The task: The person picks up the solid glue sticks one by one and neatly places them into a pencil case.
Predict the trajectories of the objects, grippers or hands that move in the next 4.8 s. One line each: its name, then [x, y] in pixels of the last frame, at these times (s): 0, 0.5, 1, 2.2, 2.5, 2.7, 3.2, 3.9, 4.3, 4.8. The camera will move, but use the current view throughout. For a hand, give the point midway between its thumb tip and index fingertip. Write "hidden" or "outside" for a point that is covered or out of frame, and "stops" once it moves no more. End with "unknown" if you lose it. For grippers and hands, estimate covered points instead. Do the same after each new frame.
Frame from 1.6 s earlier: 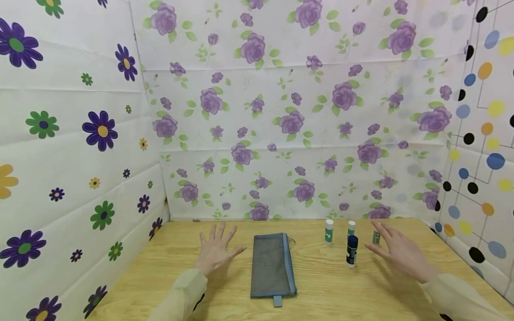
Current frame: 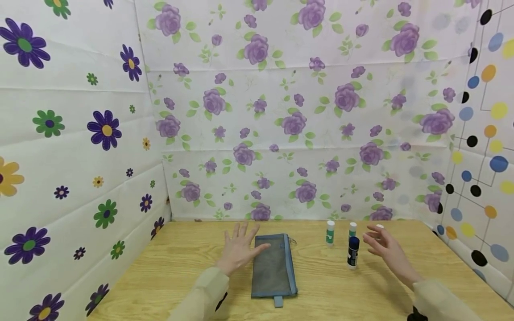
left hand: [260, 232] [268, 233] [277, 236] [288, 246] [288, 250] [289, 251] [288, 252] [287, 252] [285, 251] [282, 250]
right hand: [361, 228] [359, 230] [353, 234] [347, 236] [347, 238] [346, 238] [346, 240] [345, 242] [344, 240] [338, 239]

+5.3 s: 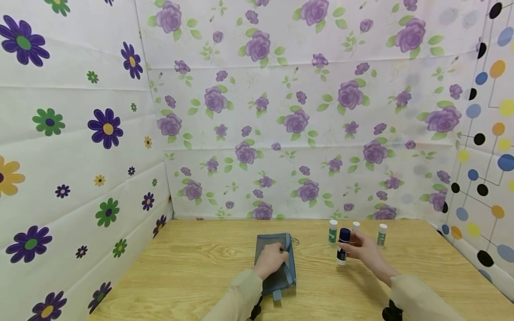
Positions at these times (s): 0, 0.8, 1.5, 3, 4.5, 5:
dark blue glue stick: [343, 246] [338, 246] [326, 245] [305, 248] [291, 254] [291, 256]
right hand: [335, 237] [331, 237] [319, 236] [299, 237] [286, 246] [288, 249]

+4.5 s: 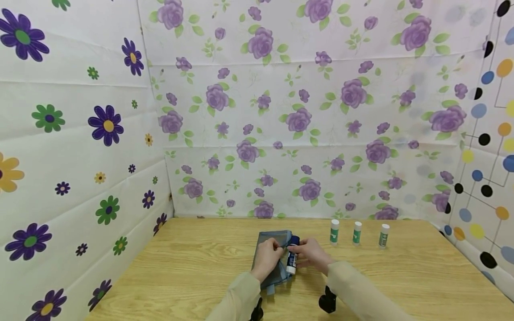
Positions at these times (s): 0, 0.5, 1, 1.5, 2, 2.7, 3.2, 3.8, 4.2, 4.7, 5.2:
right hand: [287, 245] [289, 248] [286, 250] [286, 249] [285, 249] [297, 243] [313, 235] [326, 230] [332, 228] stops

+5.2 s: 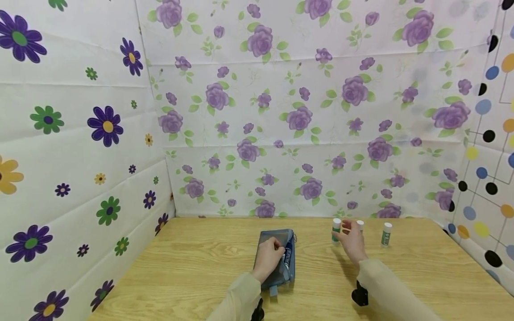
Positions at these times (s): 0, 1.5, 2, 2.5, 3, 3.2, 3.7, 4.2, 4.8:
green glue stick with white cap: [336, 231] [334, 231] [332, 229] [328, 232] [326, 232] [324, 233] [323, 236] [320, 238] [318, 239]
right hand: [334, 225] [331, 224] [328, 222] [323, 223] [321, 223] [319, 224] [318, 226] [316, 227] [314, 228]

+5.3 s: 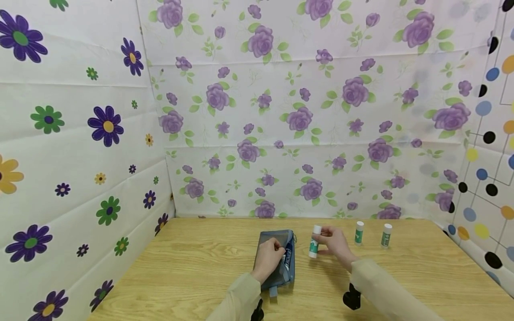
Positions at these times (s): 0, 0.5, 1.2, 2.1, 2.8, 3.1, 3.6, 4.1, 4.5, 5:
green glue stick with white cap: [315, 242] [308, 248] [301, 253] [296, 255] [294, 257] [293, 257] [292, 257] [290, 257] stops
right hand: [311, 231] [304, 236] [297, 242] [292, 245] [289, 248] [289, 248] [289, 248] [288, 248] stops

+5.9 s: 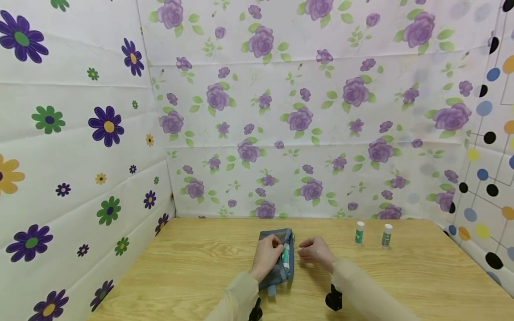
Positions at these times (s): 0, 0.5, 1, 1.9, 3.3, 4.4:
right hand: [296, 247] [304, 244] [315, 237] [331, 230] [356, 228] [358, 225]

